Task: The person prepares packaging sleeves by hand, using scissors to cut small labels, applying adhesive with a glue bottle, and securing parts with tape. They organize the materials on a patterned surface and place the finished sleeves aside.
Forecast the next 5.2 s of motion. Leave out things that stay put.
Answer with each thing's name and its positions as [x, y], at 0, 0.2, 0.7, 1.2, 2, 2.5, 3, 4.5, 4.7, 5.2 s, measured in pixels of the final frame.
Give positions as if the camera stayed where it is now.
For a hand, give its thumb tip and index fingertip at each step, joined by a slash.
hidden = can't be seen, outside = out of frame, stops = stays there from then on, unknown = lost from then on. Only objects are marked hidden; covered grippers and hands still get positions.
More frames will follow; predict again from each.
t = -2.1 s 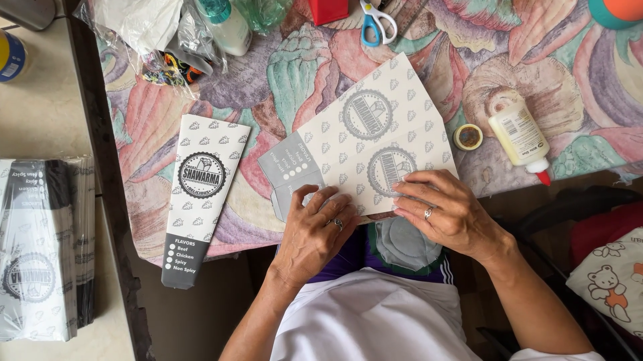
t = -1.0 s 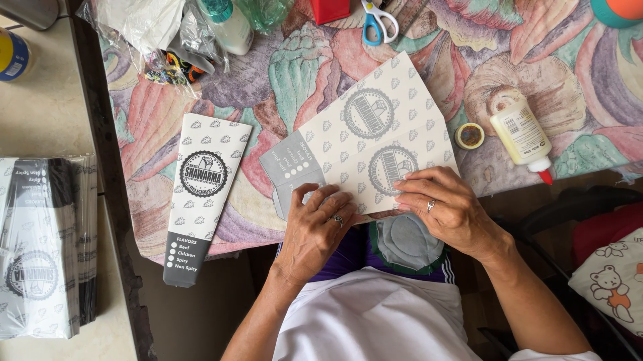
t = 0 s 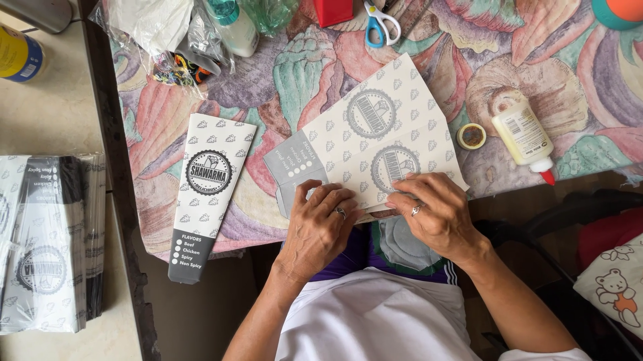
left hand: [365, 208]/[356, 205] [357, 205]/[354, 205] [350, 208]/[350, 202] [300, 208]/[300, 203] [302, 212]/[302, 211] [295, 220]/[296, 221] [299, 211]/[299, 215] [299, 213]/[290, 217] [298, 213]/[286, 209] [321, 231]/[329, 208]
right hand: [390, 200]/[390, 198] [388, 196]/[389, 196] [365, 201]/[360, 202] [363, 198]/[361, 198] [347, 209]/[345, 211] [346, 209]/[345, 212] [345, 202]/[348, 208] [347, 201]/[346, 207] [348, 202]/[349, 207] [351, 201]/[361, 201]

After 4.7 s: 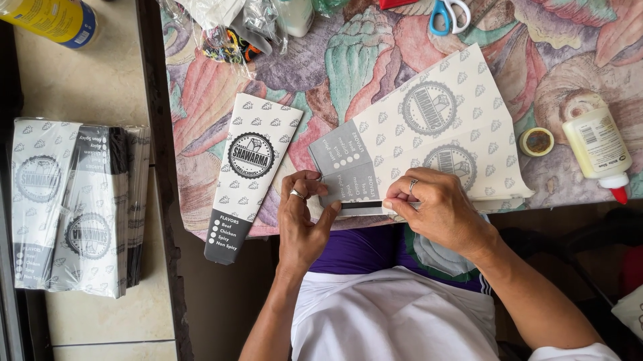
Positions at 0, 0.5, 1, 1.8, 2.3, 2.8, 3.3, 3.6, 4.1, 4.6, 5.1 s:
small yellowish tape roll: [537, 141] [537, 141] [537, 141] [537, 141] [537, 141] [537, 141] [537, 141] [537, 141] [537, 141] [537, 136] [498, 191]
left hand: [337, 202]/[325, 196] [359, 222]/[370, 200] [387, 236]/[394, 203] [390, 242]/[412, 202] [390, 243]/[422, 200] [372, 212]/[441, 199] [374, 210]/[446, 198] [369, 210]/[446, 197] [364, 212]/[446, 197] [370, 214]/[446, 197] [371, 214]/[444, 197]
right hand: [390, 195]/[391, 201] [393, 195]/[404, 196] [423, 194]/[431, 194] [445, 196]/[453, 196] [441, 196]/[451, 193] [469, 194]/[480, 197] [462, 195]/[478, 193] [487, 193]/[502, 192] [492, 189]/[513, 181] [525, 148]/[542, 142] [493, 208]/[499, 194]

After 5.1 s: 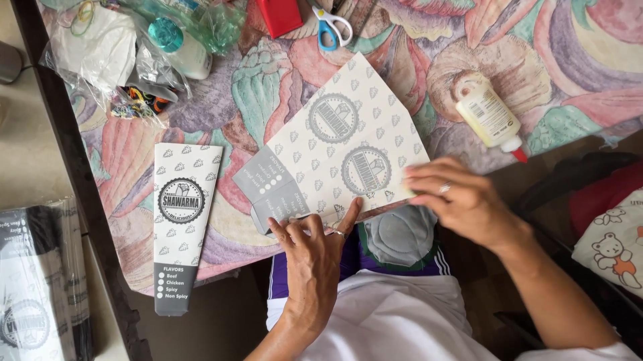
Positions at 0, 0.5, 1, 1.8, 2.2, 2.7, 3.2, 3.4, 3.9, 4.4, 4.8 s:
small yellowish tape roll: [410, 183] [426, 185] [432, 182] [307, 217] [303, 216] [241, 233] [240, 229] [228, 222] stops
left hand: [305, 232]/[361, 201] [302, 233]/[363, 200] [304, 233]/[362, 199] [324, 226]/[306, 209] [326, 225]/[312, 211] [252, 232]/[242, 225] [250, 229]/[242, 222] [239, 224]/[228, 216] [277, 228]/[276, 239] [274, 219]/[280, 222] [327, 234]/[319, 220]
right hand: [408, 200]/[407, 187] [421, 201]/[422, 186] [428, 195]/[429, 183] [301, 230]/[293, 190] [342, 216]/[340, 211] [344, 212]/[341, 210] [344, 213]/[341, 209] [343, 218]/[339, 210] [344, 211]/[340, 207] [338, 206]/[338, 206] [334, 206]/[336, 207]

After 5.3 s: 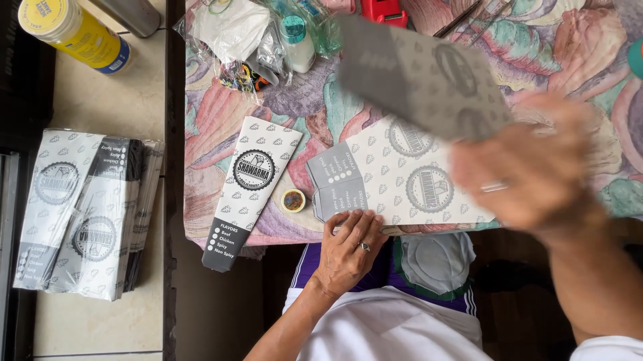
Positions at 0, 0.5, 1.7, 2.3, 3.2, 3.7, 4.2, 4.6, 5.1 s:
printed shawarma paper sleeve: [427, 82] [408, 152] [400, 171] [407, 178] [408, 177] [409, 178] stops
left hand: [385, 231]/[380, 218] [388, 224]/[379, 196] [386, 216]/[375, 193] [350, 201]/[356, 193] [345, 183]/[342, 193] [348, 187]/[352, 193] [359, 191]/[371, 187] [360, 194]/[369, 191] [366, 193]/[379, 192]
right hand: [451, 133]/[458, 157] [396, 191]/[409, 215] [404, 160]/[402, 158] [393, 193]/[392, 194] [459, 207]/[455, 208] [457, 208]/[454, 205] [461, 206]/[463, 206] [463, 207]/[461, 206] [473, 205]/[445, 206]

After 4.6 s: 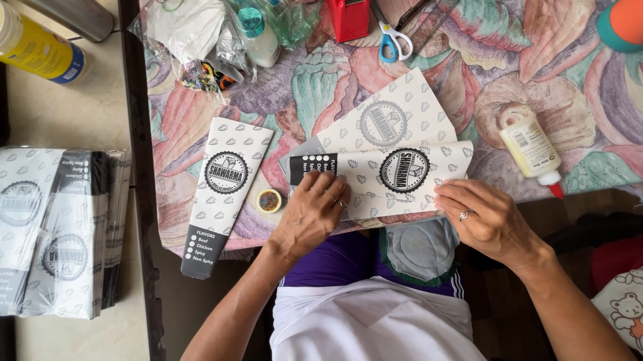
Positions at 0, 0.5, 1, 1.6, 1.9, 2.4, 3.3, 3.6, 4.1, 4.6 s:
printed shawarma paper sleeve: [382, 178] [383, 178] [382, 178] [400, 165] [396, 162] [382, 176] [379, 175] stops
small yellowish tape roll: [268, 201] [268, 201] [268, 201] [268, 201] [269, 196] [352, 160] [430, 141] [394, 146] [381, 142] [454, 147]
left hand: [337, 193]/[344, 189] [342, 192]/[354, 190] [391, 232]/[382, 189] [377, 206]/[382, 186] [372, 201]/[377, 180] [369, 214]/[389, 192] [358, 216]/[385, 189] [359, 216]/[386, 188] [355, 216]/[386, 188] [360, 228]/[385, 193]
right hand: [440, 199]/[437, 197] [450, 195]/[422, 199] [416, 225]/[413, 204] [286, 222]/[270, 204] [275, 210]/[273, 201] [353, 173]/[346, 159] [429, 155]/[420, 138] [394, 157]/[385, 147] [386, 153]/[377, 144] [451, 161]/[442, 142]

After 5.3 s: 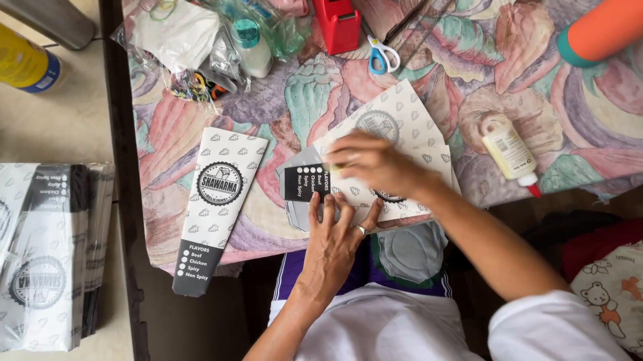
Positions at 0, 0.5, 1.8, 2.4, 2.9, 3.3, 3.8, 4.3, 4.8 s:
printed shawarma paper sleeve: [368, 191] [372, 182] [381, 188] [254, 162] [214, 180] [222, 177] [222, 176] [221, 185] [221, 185]
small yellowish tape roll: [337, 160] [395, 153] [469, 149] [470, 148] [470, 144] [476, 146] stops
flat printed shawarma sleeve sheet: [380, 122] [380, 122] [380, 122] [380, 122] [380, 122] [377, 162] stops
left hand: [355, 229]/[378, 201] [360, 228]/[382, 200] [369, 228]/[369, 199] [221, 197]/[221, 182] [235, 227]/[193, 204] [226, 229]/[196, 200] [228, 228]/[198, 199] [252, 219]/[218, 194] [338, 218]/[339, 219]
right hand: [341, 172]/[331, 164] [392, 165]/[386, 155] [470, 158]/[465, 141] [473, 157]/[466, 143] [465, 165]/[462, 149] [402, 214]/[400, 209] [402, 211]/[399, 208] stops

